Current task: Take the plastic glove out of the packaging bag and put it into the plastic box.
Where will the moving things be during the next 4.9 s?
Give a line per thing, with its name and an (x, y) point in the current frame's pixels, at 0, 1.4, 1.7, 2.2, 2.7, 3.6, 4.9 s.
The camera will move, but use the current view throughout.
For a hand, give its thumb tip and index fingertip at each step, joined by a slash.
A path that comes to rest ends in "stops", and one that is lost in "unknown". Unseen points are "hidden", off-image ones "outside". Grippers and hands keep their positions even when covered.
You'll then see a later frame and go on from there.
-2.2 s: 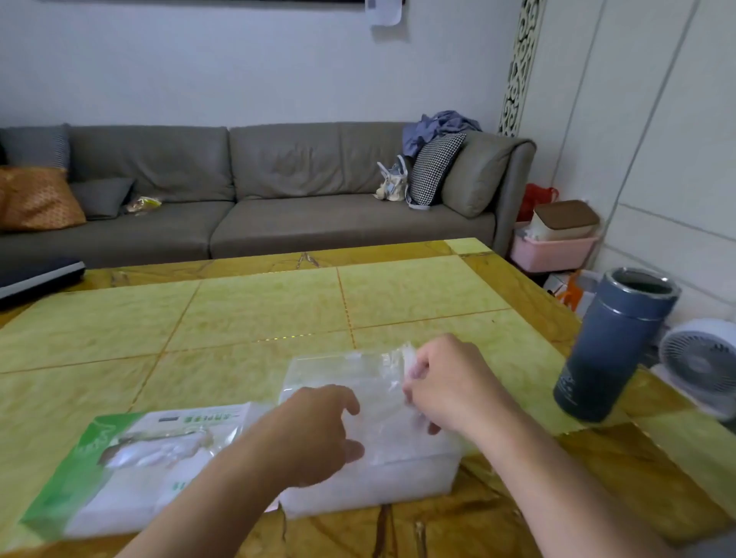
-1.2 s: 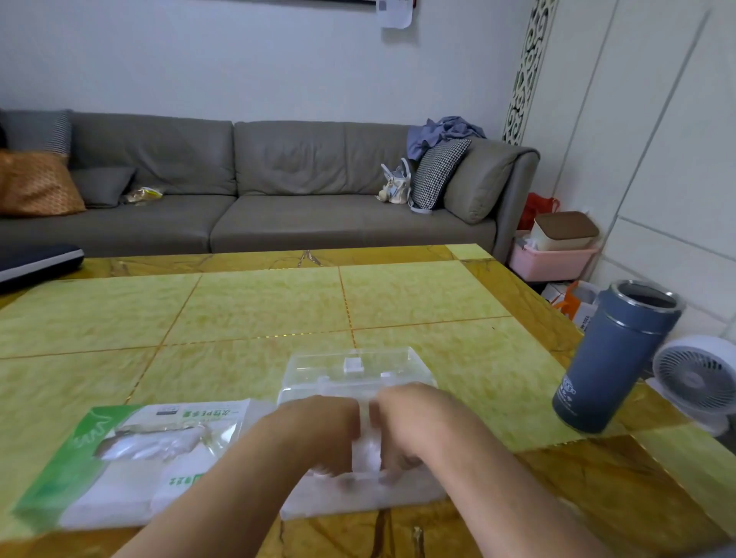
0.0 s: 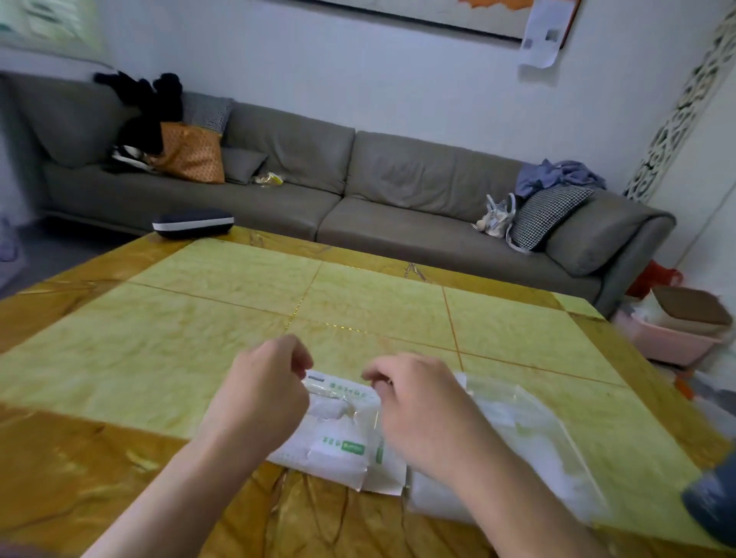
green and white glove packaging bag: (316, 435) (316, 435) (316, 435) (316, 435) (316, 435) (316, 435) (284, 430)
clear plastic glove: hidden (428, 419) (445, 450) (502, 440) (517, 470) (482, 465) (507, 446)
left hand: (279, 374)/(312, 363) (422, 363)/(424, 363) (490, 380)/(489, 359) (490, 464)/(485, 423) (505, 490)/(501, 460) (448, 458)/(460, 442) (261, 384)/(273, 372)
right hand: (390, 383)/(361, 371) (454, 381)/(449, 330) (520, 393)/(510, 391) (550, 428)/(548, 425) (559, 423)/(532, 432) (505, 514)/(501, 462) (301, 402)/(286, 402)

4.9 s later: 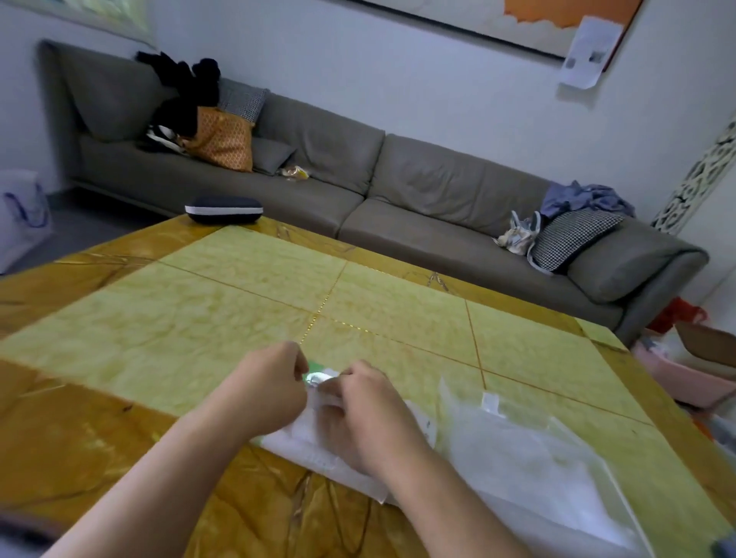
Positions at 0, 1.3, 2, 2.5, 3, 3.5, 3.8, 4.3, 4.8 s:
green and white glove packaging bag: (313, 431) (402, 439) (402, 439) (402, 439) (402, 439) (402, 439) (402, 439) (402, 439) (329, 444)
clear plastic glove: hidden (608, 456) (644, 499) (651, 518) (620, 512) (590, 511) (604, 510) (573, 482) (573, 482)
left hand: (293, 382)/(305, 371) (521, 405)/(523, 390) (536, 485)/(529, 464) (529, 512)/(524, 475) (529, 520)/(517, 465) (489, 488)/(494, 472) (490, 463)/(520, 464) (340, 387)/(362, 383) (332, 402)/(344, 380)
right hand: (332, 405)/(316, 404) (539, 397)/(540, 375) (594, 461)/(630, 489) (594, 470)/(594, 457) (556, 528)/(582, 518) (570, 530)/(553, 508) (577, 529)/(566, 526) (600, 464)/(583, 472) (349, 412)/(338, 410)

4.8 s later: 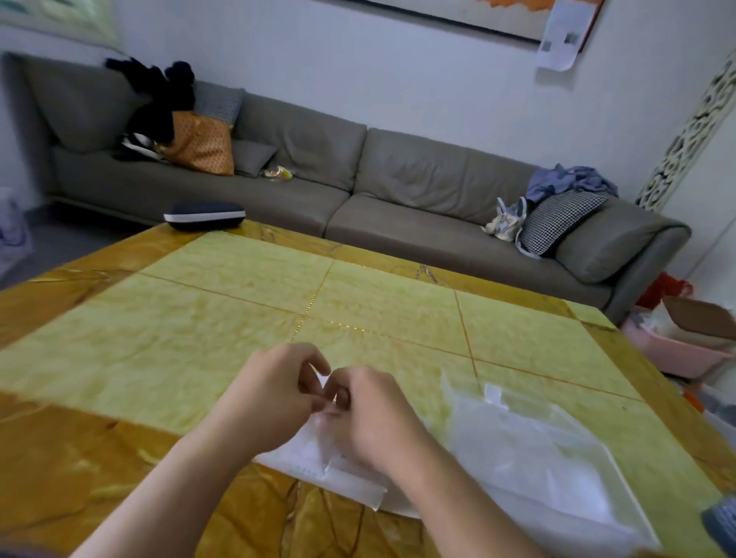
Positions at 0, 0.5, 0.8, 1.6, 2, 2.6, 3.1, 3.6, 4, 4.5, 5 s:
green and white glove packaging bag: (313, 446) (329, 462) (339, 442) (339, 442) (339, 442) (339, 442) (339, 442) (339, 442) (339, 442) (339, 442) (323, 466)
clear plastic glove: hidden (337, 400) (391, 357) (573, 480) (603, 439) (609, 488) (571, 481) (551, 485) (574, 472) (560, 460) (560, 460)
left hand: (318, 403)/(329, 381) (324, 451)/(317, 406) (371, 381)/(361, 344) (525, 395)/(518, 376) (584, 441)/(582, 408) (543, 522)/(526, 460) (529, 507)/(528, 461) (484, 461)/(487, 453) (494, 469)/(496, 475) (293, 406)/(323, 399) (302, 451)/(304, 409)
right hand: (337, 412)/(325, 410) (355, 355)/(354, 372) (444, 308)/(417, 328) (559, 392)/(551, 403) (603, 434)/(601, 450) (629, 470)/(621, 419) (554, 508)/(552, 474) (537, 515)/(544, 499) (581, 488)/(564, 477) (416, 418)/(377, 395) (339, 412)/(335, 417)

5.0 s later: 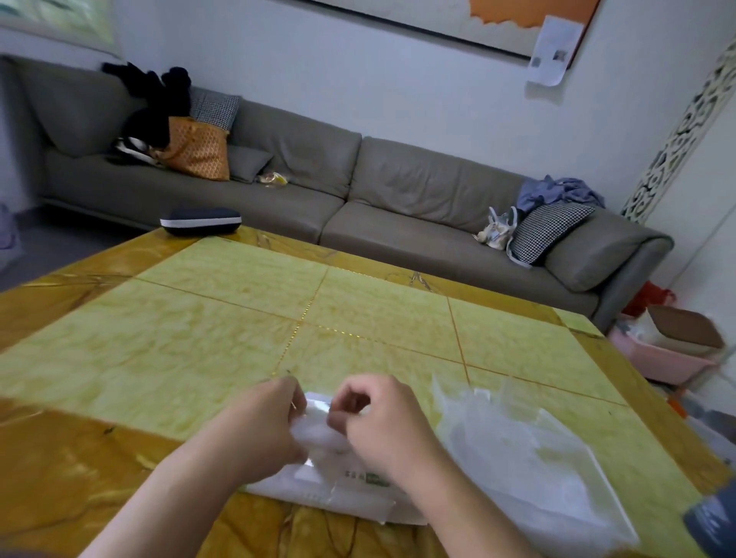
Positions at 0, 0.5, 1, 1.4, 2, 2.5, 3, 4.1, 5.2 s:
clear plastic glove: (316, 426) (382, 353) outside (654, 464) (672, 478) (649, 502) (632, 491) (610, 490) (538, 465)
left hand: (300, 455)/(303, 413) (303, 285)/(359, 331) (453, 438)/(470, 464) (599, 433)/(606, 402) (550, 461)/(530, 436) (519, 497)/(508, 464) (531, 510)/(515, 465) (480, 459)/(498, 471) (337, 400)/(341, 405)
right hand: (337, 417)/(334, 421) (426, 344)/(404, 346) (475, 439)/(484, 394) (599, 419)/(611, 448) (599, 446)/(613, 471) (612, 479)/(621, 470) (562, 490)/(567, 483) (543, 481)/(547, 488) (368, 418)/(353, 397)

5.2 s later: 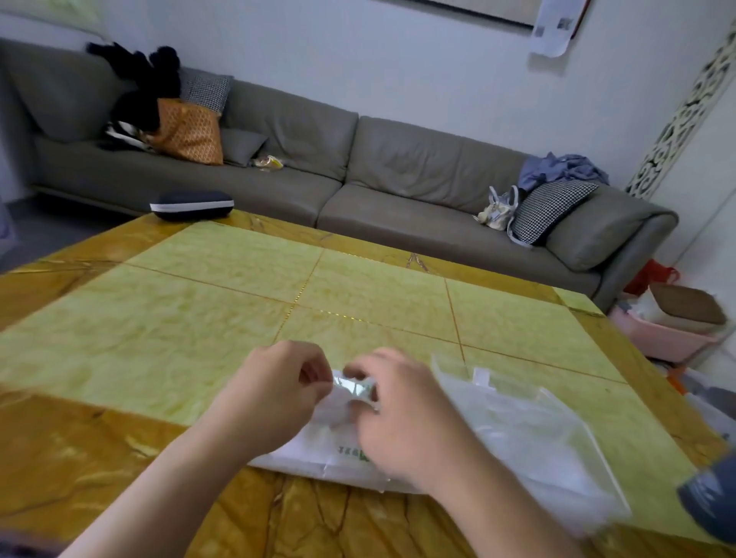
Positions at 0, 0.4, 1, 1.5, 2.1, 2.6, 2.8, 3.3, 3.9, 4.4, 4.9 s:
green and white glove packaging bag: (320, 439) (310, 453) (319, 442) (329, 430) stops
clear plastic glove: hidden (309, 403) (346, 359) (382, 401) (428, 441) (518, 452) (546, 436) (554, 444) (527, 443) (515, 455) (523, 459)
left hand: (325, 380)/(329, 385) (311, 420)/(310, 378) (315, 412)/(310, 383) (317, 326)/(325, 333) (410, 378)/(404, 364) (509, 324)/(510, 304) (552, 414)/(551, 380) (527, 466)/(514, 427) (515, 454)/(521, 422) (482, 461)/(478, 423) (485, 439)/(485, 426)
right hand: (356, 397)/(340, 376) (313, 387)/(321, 396) (384, 294)/(374, 304) (424, 332)/(410, 348) (437, 371)/(441, 382) (558, 364)/(567, 379) (578, 403)/(589, 427) (576, 425)/(598, 432) (532, 478)/(522, 439) (535, 490)/(513, 443) (551, 467)/(520, 435)

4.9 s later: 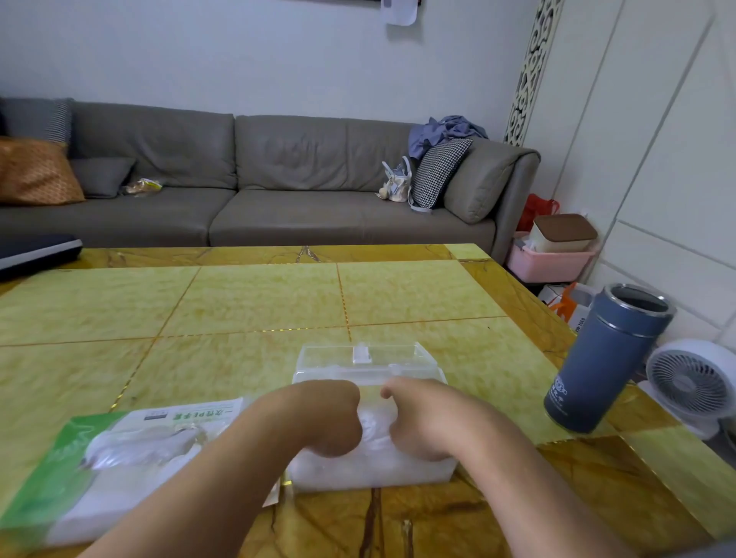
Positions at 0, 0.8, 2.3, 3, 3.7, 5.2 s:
clear plastic glove: (375, 428) (360, 418) (360, 418) hidden hidden hidden
clear plastic glove: hidden hidden (202, 459) (381, 387) (398, 418) (362, 427)
left hand: (339, 421)/(350, 405) (87, 451)/(145, 423) (211, 413)/(210, 431) (375, 394)/(376, 371) (374, 444)/(374, 414) (329, 428)/(332, 429)
right hand: (409, 425)/(389, 402) (147, 434)/(154, 421) (172, 394)/(210, 354) (400, 366)/(437, 381) (435, 363)/(429, 338) (388, 436)/(379, 415)

